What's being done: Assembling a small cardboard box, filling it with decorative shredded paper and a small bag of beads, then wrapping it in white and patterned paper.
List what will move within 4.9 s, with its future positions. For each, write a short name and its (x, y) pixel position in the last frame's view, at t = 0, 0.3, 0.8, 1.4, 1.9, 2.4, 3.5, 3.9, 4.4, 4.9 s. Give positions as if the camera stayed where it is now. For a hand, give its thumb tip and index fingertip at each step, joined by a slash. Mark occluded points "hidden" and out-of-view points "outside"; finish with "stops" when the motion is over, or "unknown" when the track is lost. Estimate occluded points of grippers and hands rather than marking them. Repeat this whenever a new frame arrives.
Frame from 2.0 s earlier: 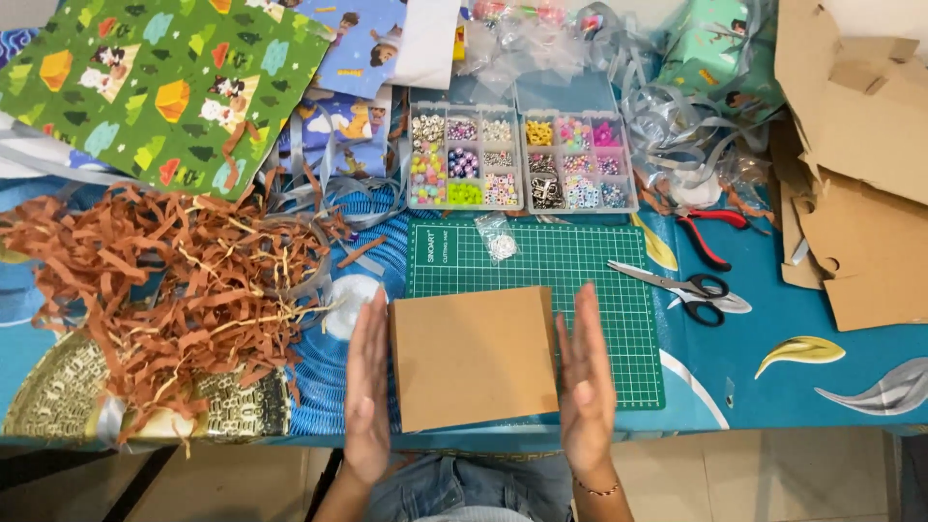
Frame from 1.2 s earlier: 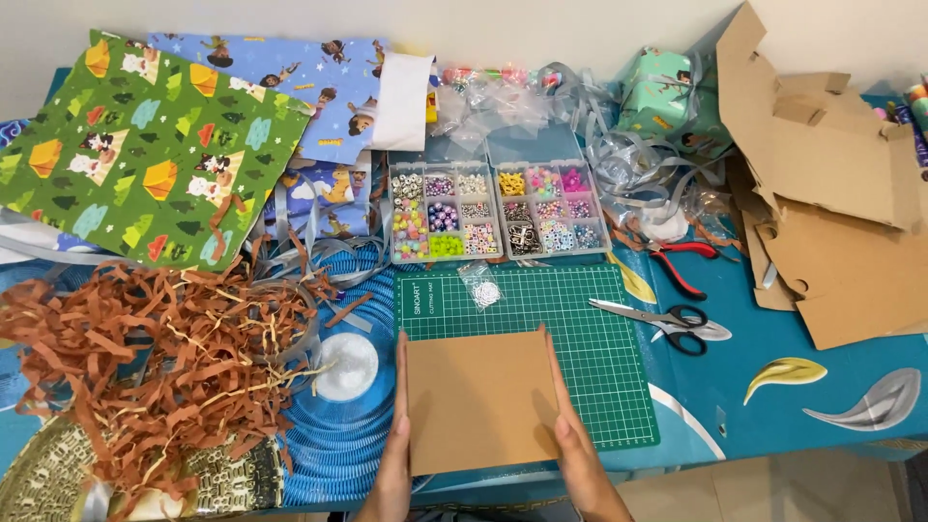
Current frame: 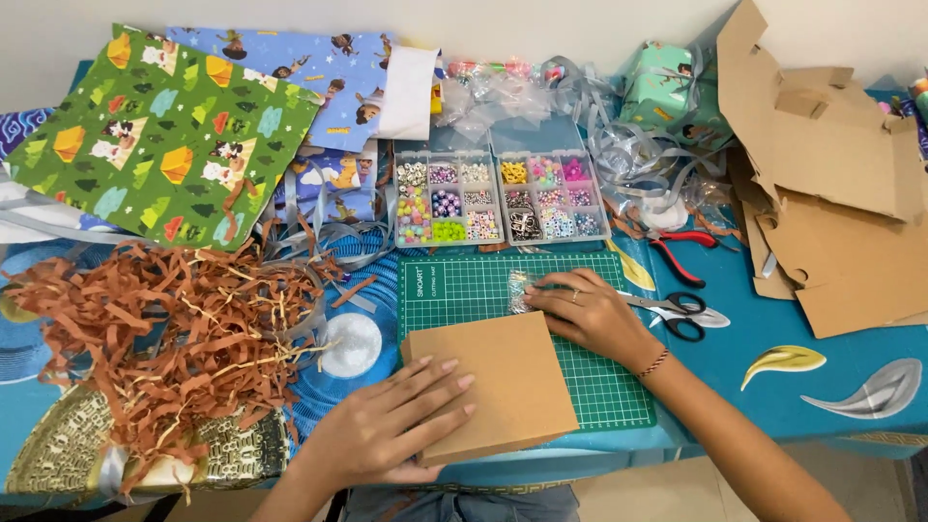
small brown cardboard box: (490, 386) (474, 378) (459, 340) (454, 331) (467, 342) (480, 397) (472, 394) (470, 392) stops
small clear bag of beads: (521, 291) (525, 318) (535, 376) (440, 352) (446, 360) hidden hidden hidden hidden hidden
left hand: (455, 468)/(471, 403) (404, 370)/(404, 298) (390, 317)/(361, 261) (387, 322)/(358, 266) (381, 323)/(364, 273) (396, 381)/(423, 354) (386, 419)/(380, 353) (411, 400)/(391, 336) (420, 392)/(403, 319) (251, 110)/(240, 84)
right hand: (538, 319)/(527, 298) (573, 332)/(569, 323) (561, 383)/(554, 376) (459, 369)/(466, 373) (544, 313)/(548, 295) (532, 352)/(528, 336) (577, 412)/(559, 340) (523, 379)/(535, 316) (491, 459)/(529, 334) (488, 459)/(501, 369)

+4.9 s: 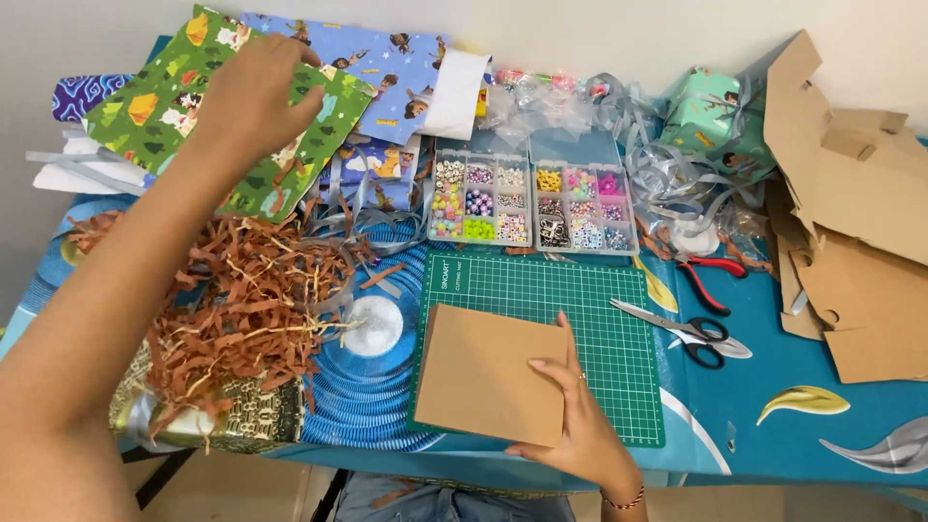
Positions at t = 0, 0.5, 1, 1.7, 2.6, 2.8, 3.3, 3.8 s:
green camping-print wrapping paper: (196, 113) (196, 113) (196, 113) (196, 113) (231, 102) (237, 101) (273, 95) (317, 87)
light blue cartoon-print wrapping paper: (392, 75) (394, 59) (422, 44) (454, 65) (464, 95) stops
left hand: (323, 91)/(317, 67) (379, 104)/(377, 89) (341, 50)/(397, 5) (389, 7)/(362, 33) (315, 147)/(296, 120) (225, 82)/(245, 74) unknown

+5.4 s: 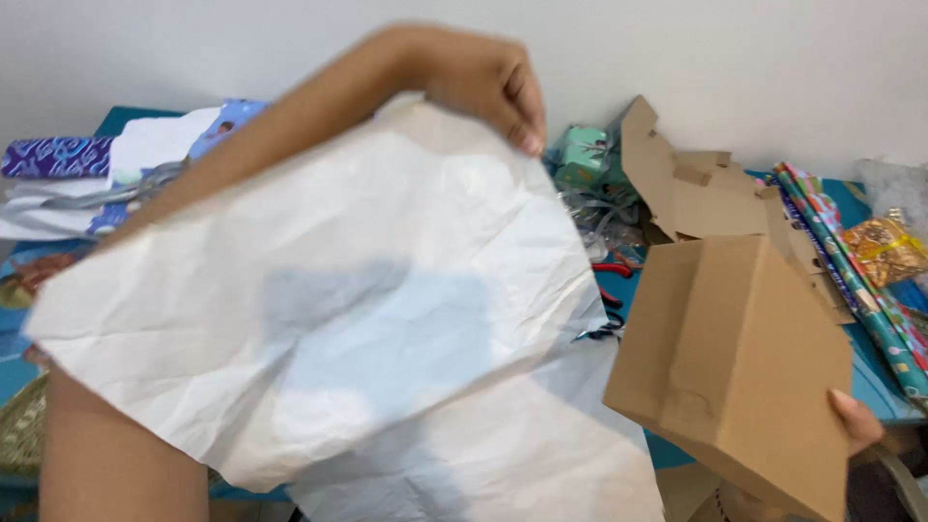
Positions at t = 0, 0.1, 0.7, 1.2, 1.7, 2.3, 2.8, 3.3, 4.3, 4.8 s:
small brown cardboard box: (732, 370) (719, 350) (548, 318) (468, 316) (464, 313) (452, 305) stops
green camping-print wrapping paper: (377, 326) (486, 343) (474, 345) (469, 361) (466, 362) (454, 360) (453, 355) (452, 365) (457, 353) (459, 338)
left hand: (535, 132)/(492, 112) (530, 159)/(494, 140) (432, 365)/(446, 315) (397, 361)/(399, 296) (393, 360)/(399, 294) (375, 370)/(385, 301) (309, 480)/(357, 419) (321, 427)/(343, 423) (332, 397)/(340, 426) (354, 343)/(297, 366)
right hand: (773, 502)/(805, 475) (777, 408)/(819, 382) (584, 405)/(598, 348) (511, 400)/(507, 325) (504, 397)/(498, 322) (521, 396)/(521, 321) (566, 471)/(551, 429) (577, 435)/(555, 438) (590, 395)/(578, 402) (589, 401)/(591, 426)

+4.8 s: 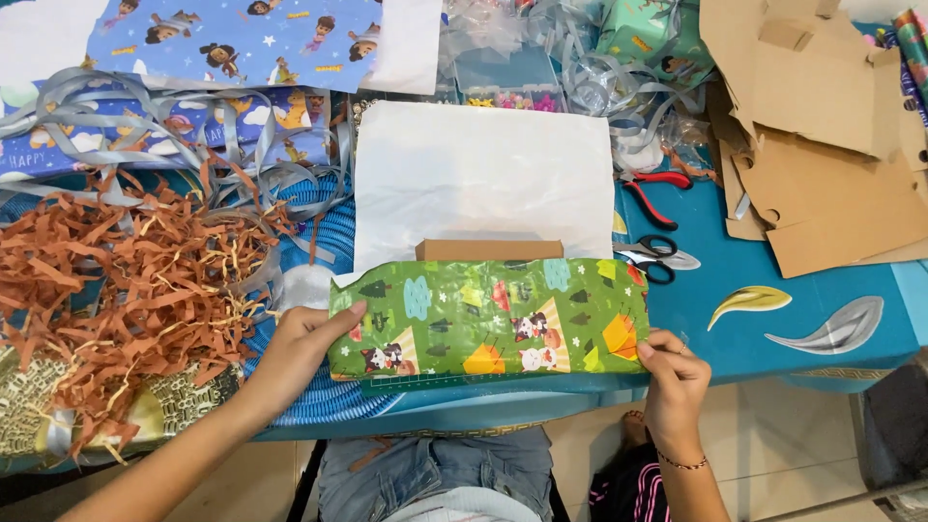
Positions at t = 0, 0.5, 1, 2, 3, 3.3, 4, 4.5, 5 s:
green camping-print wrapping paper: (487, 283) (486, 255) (489, 259) (481, 241) (482, 263) (506, 257) (499, 263) (488, 269) (482, 277)
left hand: (363, 309)/(299, 345) (357, 265)/(353, 308) (386, 254)/(345, 278) (482, 144)/(470, 96) (510, 186)/(523, 176) (511, 289)/(511, 288) (476, 332)/(506, 295) (456, 334)/(495, 316) (458, 340)/(480, 323)
right hand: (639, 348)/(640, 376) (631, 309)/(620, 329) (484, 340)/(480, 276) (457, 326)/(458, 257) (458, 327)/(462, 262) (481, 334)/(496, 300) (493, 340)/(525, 340) (525, 369)/(542, 356) (502, 340)/(491, 320)

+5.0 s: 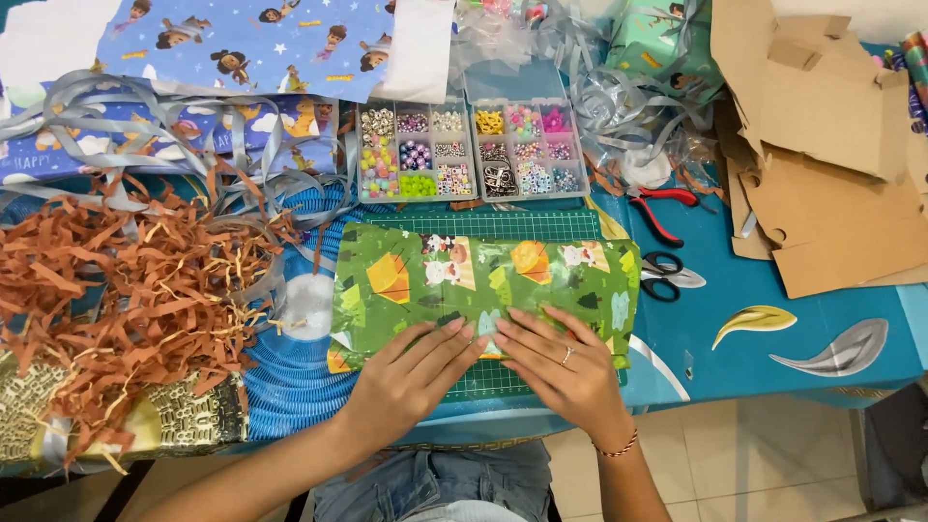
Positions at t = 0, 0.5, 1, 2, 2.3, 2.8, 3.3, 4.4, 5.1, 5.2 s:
green camping-print wrapping paper: (486, 293) (485, 287) (485, 295) (466, 308) (466, 309) (467, 306) (470, 303) (479, 307) stops
black-handled scissors: (655, 274) (655, 274) (655, 274) (655, 274) (653, 275) (667, 313) (678, 297) (665, 297) stops
roll of clear tape: hidden hidden hidden hidden hidden hidden hidden hidden (200, 216) (193, 179)
left hand: (460, 357)/(483, 341) (430, 362)/(452, 350) (360, 370)/(369, 360) (460, 375)/(481, 331) (436, 367)/(471, 341) (428, 358)/(468, 338) (453, 360)/(469, 348) (257, 298)/(234, 279) (148, 196)/(179, 208) (120, 173)/(138, 197)
right hand: (505, 359)/(494, 338) (562, 354)/(549, 348) (562, 354)/(550, 351) (571, 375)/(561, 351) (662, 285)/(658, 260) (675, 322)/(683, 306) (693, 318)/(696, 306) (684, 319)/(685, 309) stops

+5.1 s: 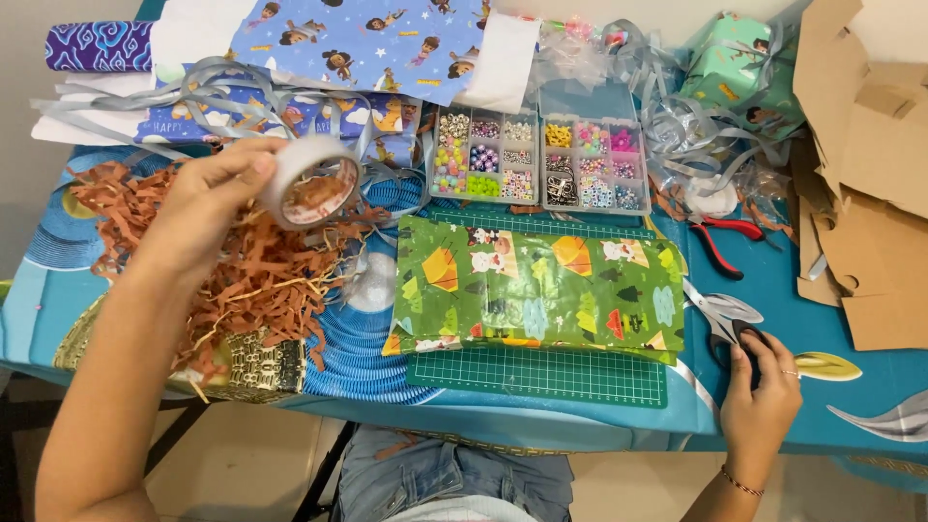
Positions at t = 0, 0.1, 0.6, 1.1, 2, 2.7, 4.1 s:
black-handled scissors: (721, 325) (720, 326) (923, 380) outside outside outside (899, 178)
roll of clear tape: (310, 183) (311, 151) outside (653, 35) (691, 184) (831, 285) (819, 296)
left hand: (277, 159)/(294, 174) (259, 137)/(268, 159) outside (636, 45)/outside (677, 190)/(747, 139) (731, 321)/(806, 309) (749, 373)/(789, 350)
right hand: (741, 349)/(743, 336) (742, 349)/(741, 339) (887, 392)/(883, 369) outside (819, 93)/(732, 36) (906, 164)/(834, 212) (850, 160)/(794, 204)

